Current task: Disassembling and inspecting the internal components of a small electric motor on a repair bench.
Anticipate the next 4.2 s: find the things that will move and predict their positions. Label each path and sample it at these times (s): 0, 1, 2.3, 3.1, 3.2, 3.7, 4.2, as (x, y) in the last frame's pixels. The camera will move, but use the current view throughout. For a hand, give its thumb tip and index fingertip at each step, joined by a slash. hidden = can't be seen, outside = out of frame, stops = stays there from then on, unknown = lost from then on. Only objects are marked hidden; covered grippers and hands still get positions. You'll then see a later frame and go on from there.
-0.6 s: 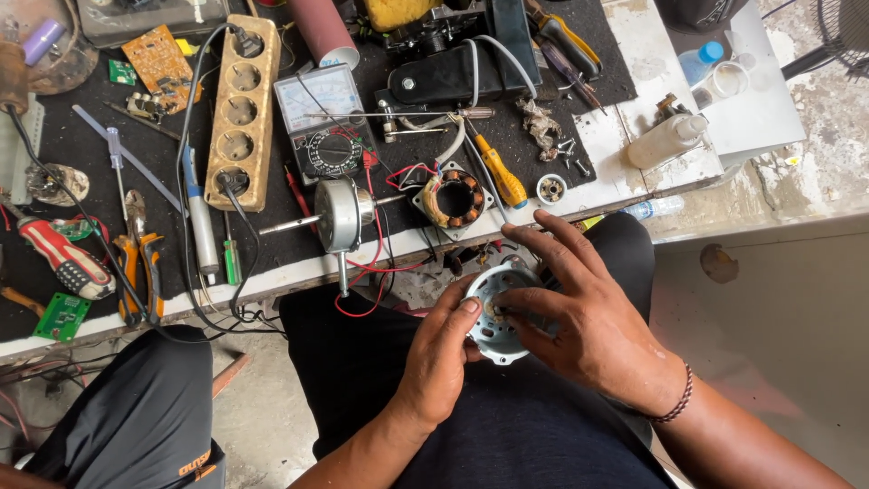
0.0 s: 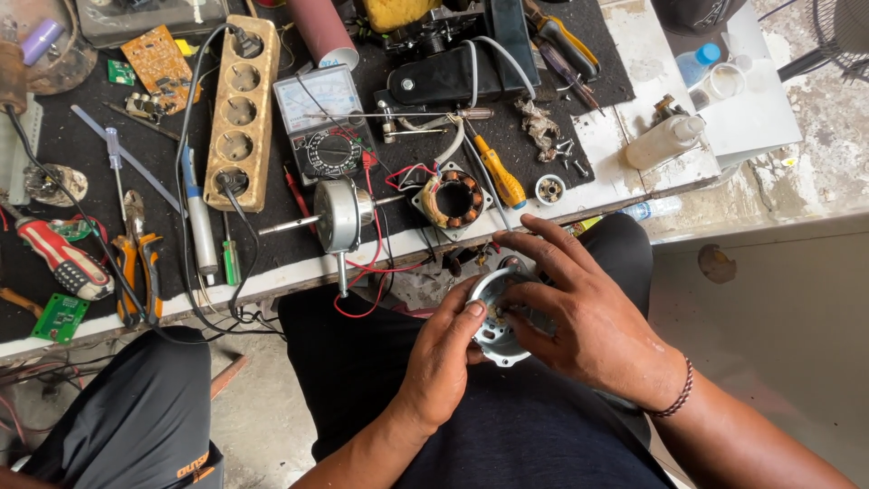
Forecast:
small white cap holding screws: (549, 189) (549, 189) (549, 189) (549, 189) (549, 189) (549, 189) (571, 209)
left hand: (476, 304)/(493, 276) (481, 311)/(500, 282) (463, 298)/(490, 279) (460, 297)/(487, 276) (460, 297)/(486, 275) (464, 300)/(490, 277) (447, 285)/(481, 273)
right hand: (508, 313)/(503, 302) (505, 317)/(512, 310) (555, 198)/(550, 186) (582, 196)/(590, 185) (582, 196)/(589, 186) (546, 218)/(551, 172) (570, 239)/(561, 192)

